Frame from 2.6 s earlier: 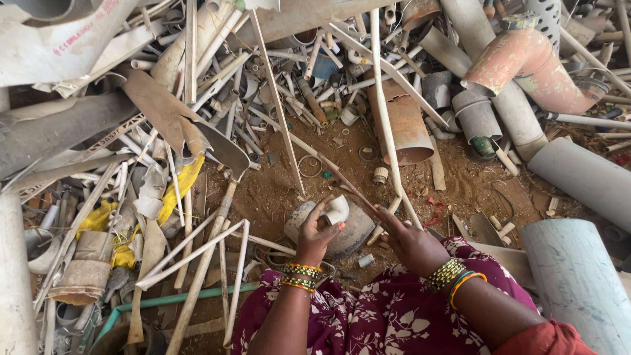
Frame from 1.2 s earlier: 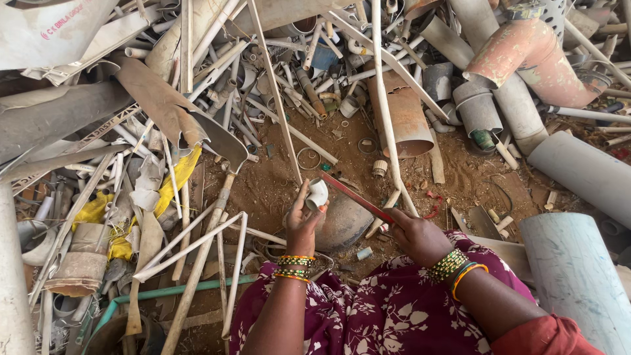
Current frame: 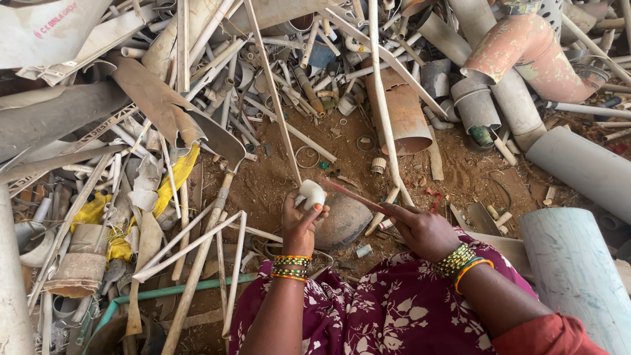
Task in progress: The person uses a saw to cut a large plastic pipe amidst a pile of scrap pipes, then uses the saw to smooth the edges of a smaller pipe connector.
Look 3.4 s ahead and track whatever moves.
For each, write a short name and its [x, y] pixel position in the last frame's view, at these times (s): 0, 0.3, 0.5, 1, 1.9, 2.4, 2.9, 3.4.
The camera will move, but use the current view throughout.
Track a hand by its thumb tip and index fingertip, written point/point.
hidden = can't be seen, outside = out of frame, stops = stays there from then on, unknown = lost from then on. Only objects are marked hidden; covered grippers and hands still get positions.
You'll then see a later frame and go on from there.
red hacksaw blade: [357, 197] [350, 200] [342, 201] [337, 204] [343, 200] [348, 190] [345, 184] [340, 196]
small white pipe elbow: [313, 193] [319, 203] [318, 206] [321, 203] [329, 209] [340, 209] [356, 219] [338, 210]
left hand: [318, 205]/[308, 186] [306, 204]/[319, 189] [304, 199]/[321, 197] [303, 198]/[323, 196] [312, 199]/[330, 198] [339, 213]/[342, 199] [362, 227]/[362, 213] [315, 202]/[339, 198]
right hand: [392, 222]/[384, 204] [384, 225]/[372, 202] [378, 231]/[366, 203] [375, 232]/[359, 207] [373, 233]/[360, 205] [382, 226]/[370, 195] [370, 225]/[369, 194] [367, 233]/[354, 205]

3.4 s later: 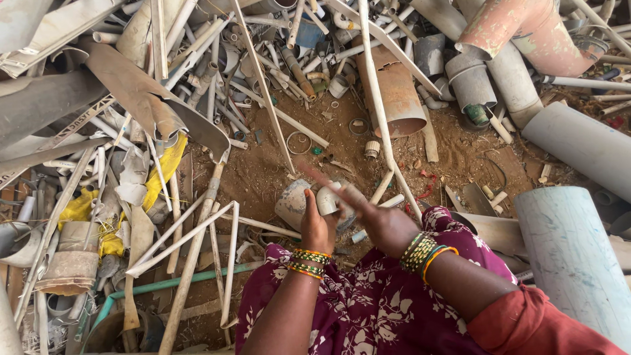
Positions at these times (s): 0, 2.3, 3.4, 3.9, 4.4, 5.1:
red hacksaw blade: [329, 184] [320, 167] [390, 126] [381, 161] [363, 200] hidden
small white pipe elbow: [328, 198] [319, 208] hidden hidden hidden hidden
left hand: [304, 192]/[329, 186] [303, 190]/[327, 187] [303, 194]/[314, 193] [318, 196]/[325, 196] [318, 187]/[326, 187] [345, 193]/[350, 190]
right hand: [358, 220]/[344, 193] [338, 207]/[338, 192] [413, 156]/[411, 136] [375, 189]/[377, 186] [353, 220]/[353, 223] [352, 179]/[346, 173]

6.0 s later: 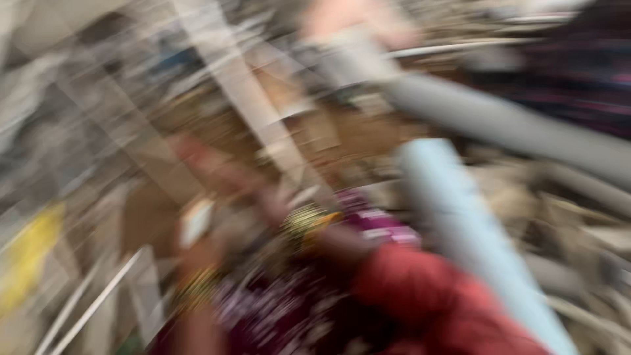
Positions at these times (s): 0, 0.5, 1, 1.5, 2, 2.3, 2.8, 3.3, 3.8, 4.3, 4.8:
red hacksaw blade: [212, 166] [197, 211] [194, 193] [202, 199] [209, 177] [210, 181] [203, 176] [200, 190] [196, 204] [191, 204] [198, 179]
short blue-stained pipe connector: [196, 223] [238, 199] [246, 199] [249, 205] [254, 207] [252, 209] [251, 209] [248, 211] [249, 205] [248, 205] [247, 211]
left hand: [190, 191]/[215, 181] [169, 206]/[200, 184] [170, 203]/[199, 178] [176, 211]/[206, 187] [179, 212]/[214, 190] [177, 210]/[211, 188] [173, 212]/[207, 188] [173, 213]/[211, 187] [171, 215]/[198, 190] [170, 212]/[210, 185] [168, 208]/[209, 183]
right hand: [267, 206]/[256, 185] [246, 216]/[217, 205] [243, 204]/[214, 186] [245, 209]/[215, 192] [245, 199]/[221, 184] [251, 199]/[221, 186] [246, 202]/[222, 181] [240, 208]/[216, 183] [247, 206]/[219, 190] [240, 211]/[212, 189] [235, 203]/[218, 183]

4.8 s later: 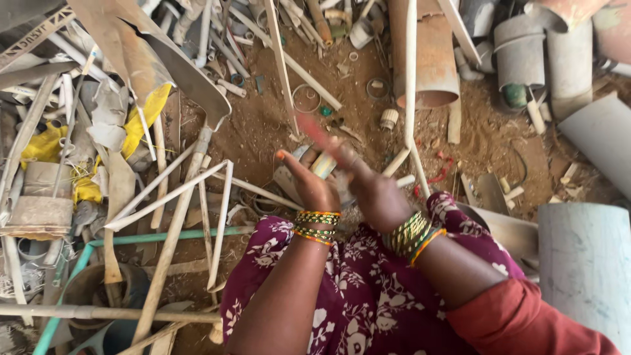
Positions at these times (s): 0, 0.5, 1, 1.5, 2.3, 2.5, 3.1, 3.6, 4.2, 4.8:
red hacksaw blade: [321, 138] [348, 116] [321, 143] [310, 156] [319, 147] [329, 128] [324, 126] [320, 133] [324, 127] [320, 136]
left hand: [278, 154]/[325, 141] [292, 150]/[325, 131] [301, 147]/[342, 140] [298, 150]/[336, 143] [305, 146]/[336, 141] [306, 147]/[328, 140] [287, 149]/[322, 139] [283, 156]/[321, 144] [283, 155]/[321, 142] [285, 156]/[323, 148]
right hand: [351, 181]/[339, 151] [366, 162]/[369, 125] [366, 173]/[346, 140] [356, 180]/[336, 152] [354, 183]/[343, 148] [359, 177]/[348, 141] [356, 171]/[350, 133] [358, 178]/[343, 144] [362, 180]/[345, 142] [361, 179]/[337, 151]

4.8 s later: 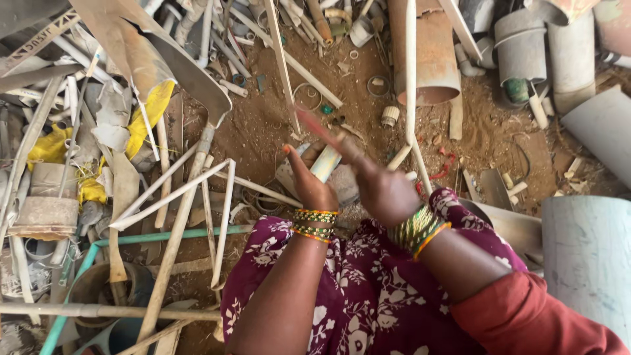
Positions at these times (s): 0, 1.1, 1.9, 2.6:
red hacksaw blade: [319, 131] [334, 121] [334, 148] [345, 159]
short blue-stained pipe connector: [326, 163] [336, 153] [278, 125] [293, 130]
left hand: [284, 152]/[322, 143] [320, 144]/[343, 132] [264, 126]/[267, 109] [282, 127]/[282, 107]
right hand: [361, 174]/[337, 146] [359, 168]/[352, 129] [374, 180]/[357, 150] [375, 189]/[363, 163]

